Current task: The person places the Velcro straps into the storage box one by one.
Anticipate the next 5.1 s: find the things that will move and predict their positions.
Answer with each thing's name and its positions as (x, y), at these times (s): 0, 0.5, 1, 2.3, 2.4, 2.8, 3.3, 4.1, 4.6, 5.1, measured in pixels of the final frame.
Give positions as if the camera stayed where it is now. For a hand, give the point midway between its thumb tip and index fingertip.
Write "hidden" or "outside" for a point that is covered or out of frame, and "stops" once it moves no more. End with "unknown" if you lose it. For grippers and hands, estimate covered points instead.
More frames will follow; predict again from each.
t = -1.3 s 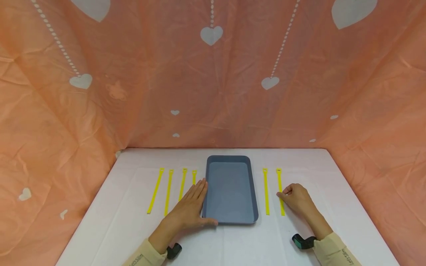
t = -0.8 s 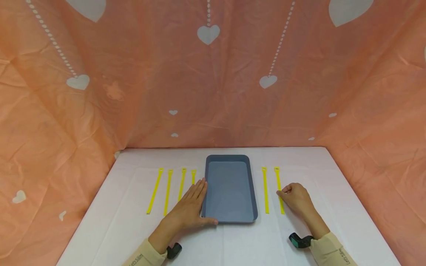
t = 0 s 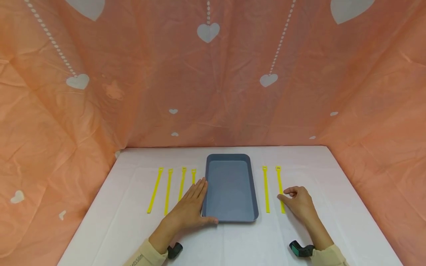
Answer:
yellow Velcro strap: (280, 189) (281, 190) (281, 190) (282, 189) (282, 189) (280, 184) (278, 182) (267, 174) (253, 174) (234, 181)
right hand: (280, 196) (281, 198) (280, 200) (281, 198) (281, 197) (281, 189) (277, 183) (265, 180) (251, 182) (232, 189)

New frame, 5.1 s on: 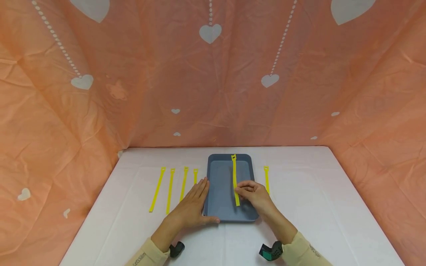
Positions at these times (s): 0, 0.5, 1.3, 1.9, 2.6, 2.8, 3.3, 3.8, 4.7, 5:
yellow Velcro strap: (235, 180) (222, 184) (216, 187) stops
right hand: (233, 189) (220, 191) (214, 193) (212, 195) (213, 196) (213, 196) (215, 193) (229, 185) (262, 182) (266, 186)

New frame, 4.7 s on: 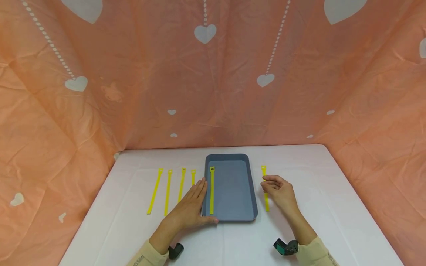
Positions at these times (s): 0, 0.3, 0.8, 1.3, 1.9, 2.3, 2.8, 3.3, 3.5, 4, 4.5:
right hand: (260, 181) (264, 186) (265, 191) stops

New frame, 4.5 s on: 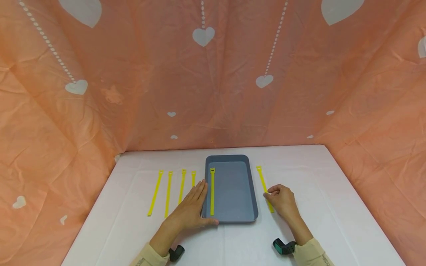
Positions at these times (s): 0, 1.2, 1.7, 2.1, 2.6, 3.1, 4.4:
yellow Velcro strap: (265, 189) (265, 189) (265, 188) (265, 186) (269, 180) (261, 179) (226, 188)
right hand: (265, 195) (265, 195) (265, 194) (266, 192) (267, 184) (258, 181) (224, 190)

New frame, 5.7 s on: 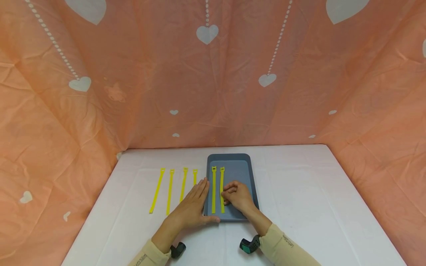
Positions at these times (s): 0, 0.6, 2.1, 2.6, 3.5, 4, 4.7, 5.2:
right hand: (220, 193) (218, 194) (219, 194) (221, 191) (234, 186) (239, 192) (239, 197) unknown

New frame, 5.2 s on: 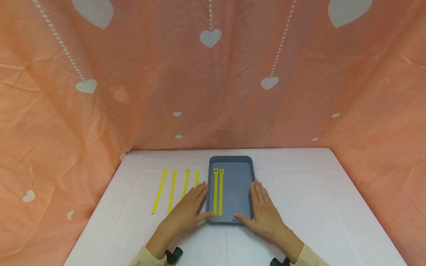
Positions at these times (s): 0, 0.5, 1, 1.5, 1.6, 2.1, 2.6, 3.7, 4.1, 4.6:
left hand: (208, 201) (182, 191) (161, 190) (154, 196) stops

